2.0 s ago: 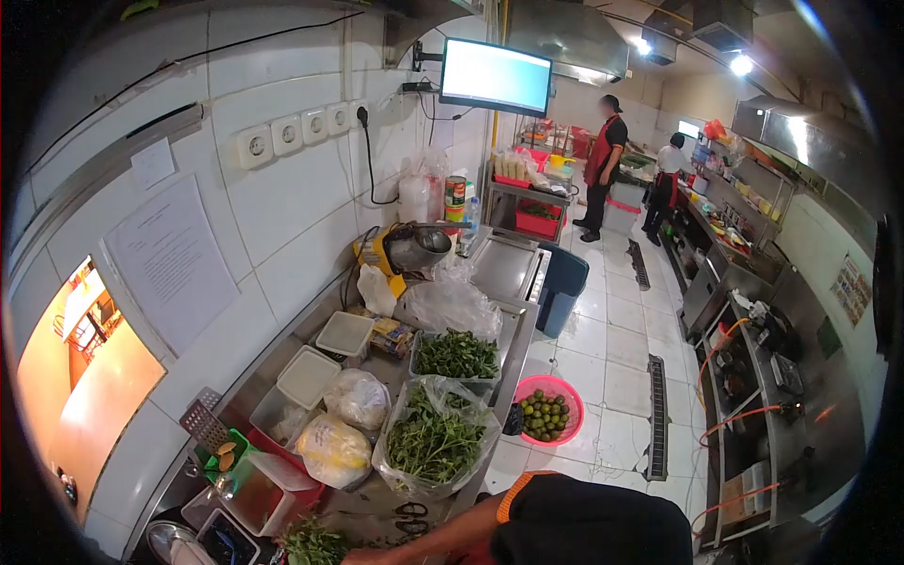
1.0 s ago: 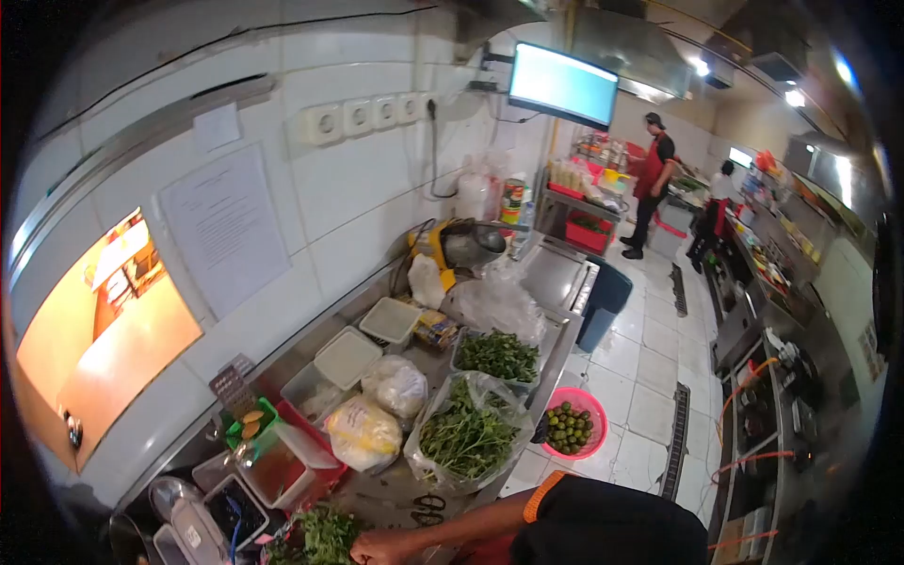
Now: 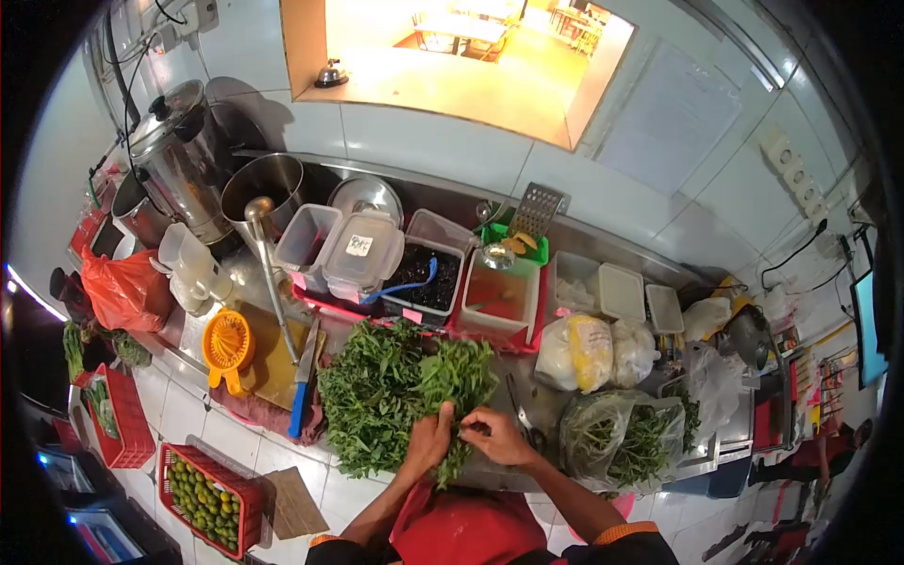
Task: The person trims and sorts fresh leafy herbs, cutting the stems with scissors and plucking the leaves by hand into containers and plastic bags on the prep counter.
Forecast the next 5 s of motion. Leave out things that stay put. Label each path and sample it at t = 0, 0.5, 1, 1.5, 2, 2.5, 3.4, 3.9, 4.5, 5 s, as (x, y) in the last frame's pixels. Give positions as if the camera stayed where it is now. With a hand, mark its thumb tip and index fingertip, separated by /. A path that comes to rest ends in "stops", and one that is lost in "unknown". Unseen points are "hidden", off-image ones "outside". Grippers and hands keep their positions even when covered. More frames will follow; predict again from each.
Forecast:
left hand: (451, 408)/(442, 428) (460, 426)/(466, 414) (465, 427)/(469, 418) (468, 423)/(465, 418) (474, 416)/(466, 414) (468, 416)/(461, 418) (471, 412)/(473, 416) (474, 416)/(470, 418) (472, 417)/(473, 410) (470, 420)/(477, 408)
right hand: (465, 433)/(465, 425) (480, 422)/(481, 412) (481, 421)/(487, 419) (481, 424)/(489, 417) (480, 426)/(482, 417) (479, 425)/(478, 414) (477, 424)/(487, 419) (479, 424)/(486, 422) (489, 421)/(491, 412) (485, 422)/(492, 414)

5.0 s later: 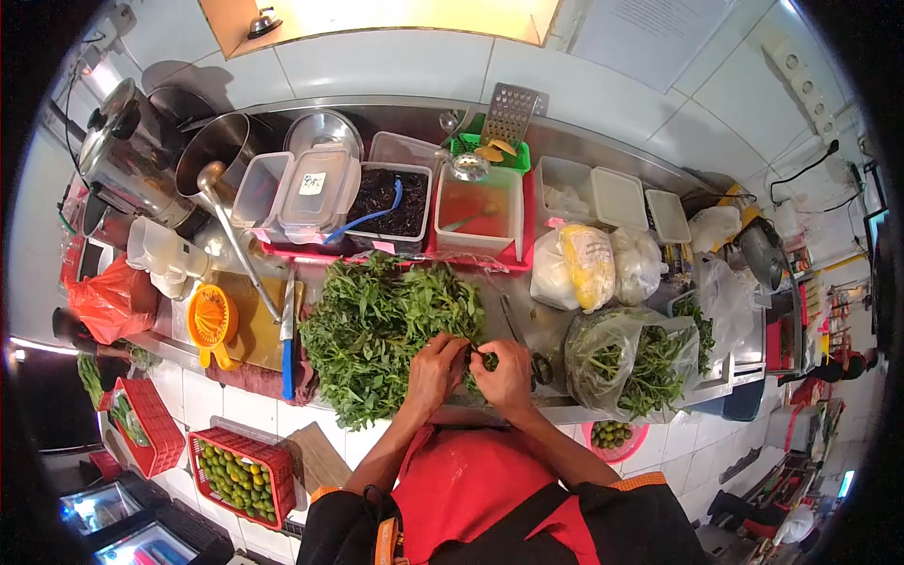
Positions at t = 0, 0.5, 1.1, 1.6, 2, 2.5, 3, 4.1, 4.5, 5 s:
bunch of leafy green herbs: (448, 314) (450, 312) (450, 312) (448, 314) (445, 321) (446, 318) (458, 317) (478, 321) (464, 320) (473, 329)
thin herb stem: hidden hidden hidden hidden hidden hidden hidden (701, 378) (650, 345) (666, 347)
left hand: (461, 355)/(465, 341) (464, 355)/(470, 341) (462, 344)/(457, 341) (467, 362)/(462, 351) (436, 336)/(465, 348) (464, 332)/(482, 339) (459, 326)/(484, 329) (474, 342)/(479, 336) (469, 354)/(459, 343) (465, 350)/(456, 339)
right hand: (477, 356)/(483, 346) (477, 355)/(482, 340) (474, 372)/(479, 363) (469, 349)/(478, 344) (476, 360)/(467, 352) (491, 370)/(486, 361) (509, 393)/(506, 379) (715, 392)/(718, 388) (658, 355)/(661, 342) (684, 356)/(685, 347)

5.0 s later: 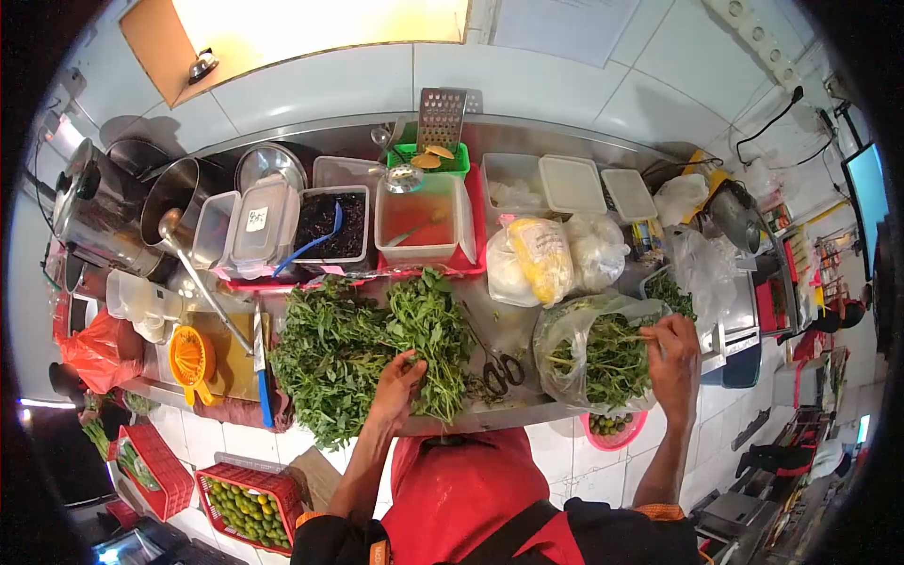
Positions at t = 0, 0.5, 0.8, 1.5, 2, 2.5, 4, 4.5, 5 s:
bunch of leafy green herbs: (431, 339) (436, 337) (436, 336) (437, 344) (435, 346) (454, 341) (444, 322) stops
bunch of leafy green herbs: hidden hidden hidden (344, 337) (344, 337) (344, 337) (339, 347) (351, 350) (378, 344)
left hand: (423, 362)/(416, 352) (426, 377)/(418, 369) (430, 372)/(414, 366) (425, 371)/(424, 371) (424, 371)/(422, 371) (410, 389)/(411, 389) (353, 348)/(374, 332) (366, 351)/(388, 340) (399, 355)/(411, 350)
right hand: (652, 341)/(651, 332) (632, 382)/(654, 337) (497, 376)/(504, 357) (498, 380)/(508, 353) (454, 376)/(457, 372) (487, 364)/(490, 350) (401, 370)/(405, 366) (418, 379)/(415, 373) (435, 399)/(435, 393)

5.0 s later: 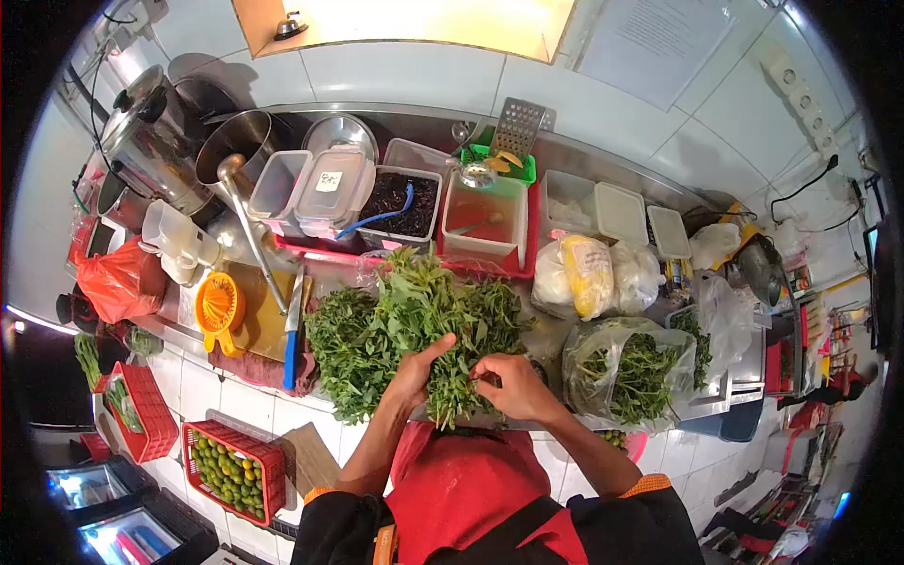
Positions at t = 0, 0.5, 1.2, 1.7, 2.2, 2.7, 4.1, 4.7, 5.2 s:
bunch of leafy green herbs: (431, 322) (433, 331) (430, 310) (437, 313) (434, 316) (419, 308) (482, 314) (477, 328) (477, 328)
left hand: (450, 336)/(457, 336) (450, 330)/(464, 332) (460, 313)/(458, 312) (465, 324)/(455, 318) (453, 315)/(461, 315) (443, 312)/(457, 312) (400, 385)/(413, 386) (410, 395)/(402, 384) (411, 397)/(404, 386)
right hand: (477, 383)/(477, 378) (483, 383)/(479, 375) (494, 359)/(492, 356) (499, 374)/(496, 364) (494, 365)/(494, 356) (506, 365)/(495, 352) (463, 371)/(455, 351) (410, 375)/(405, 318) (410, 346)/(416, 332)

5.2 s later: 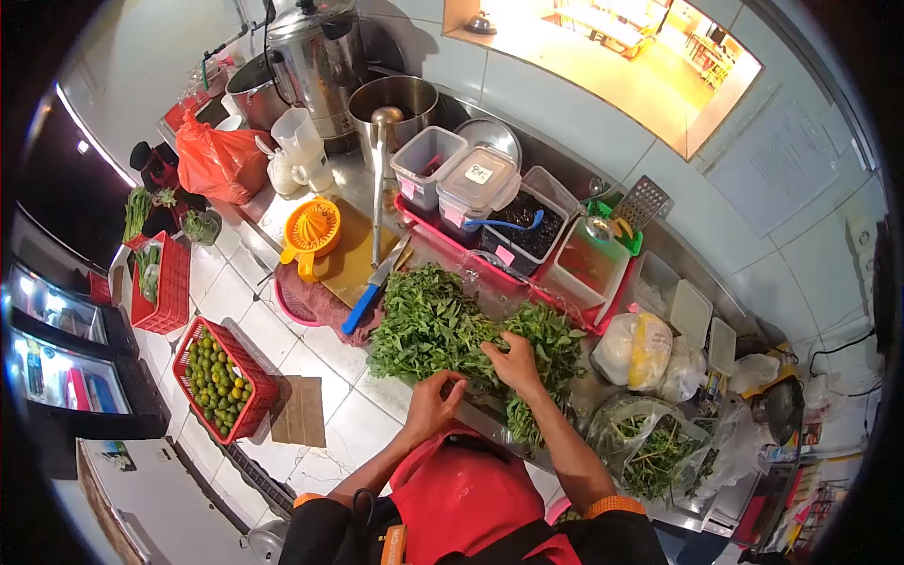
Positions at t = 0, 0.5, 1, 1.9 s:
bunch of leafy green herbs: (438, 322) (437, 316) (448, 310) (465, 301)
left hand: (464, 389)/(460, 377) (446, 365)/(441, 358) (452, 328)/(489, 340) (456, 305)/(484, 319)
right hand: (484, 345)/(491, 336) (473, 346)/(486, 327) (508, 337)/(493, 347) (501, 350)/(506, 335)

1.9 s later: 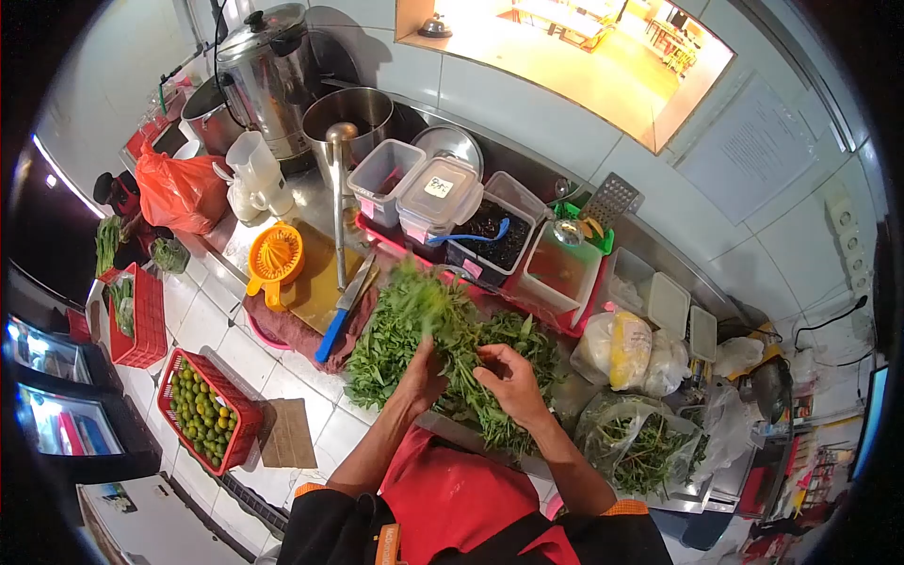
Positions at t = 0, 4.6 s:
left hand: (426, 328)/(457, 336) (458, 351)/(446, 341)
right hand: (476, 370)/(480, 354) (504, 368)/(509, 344)

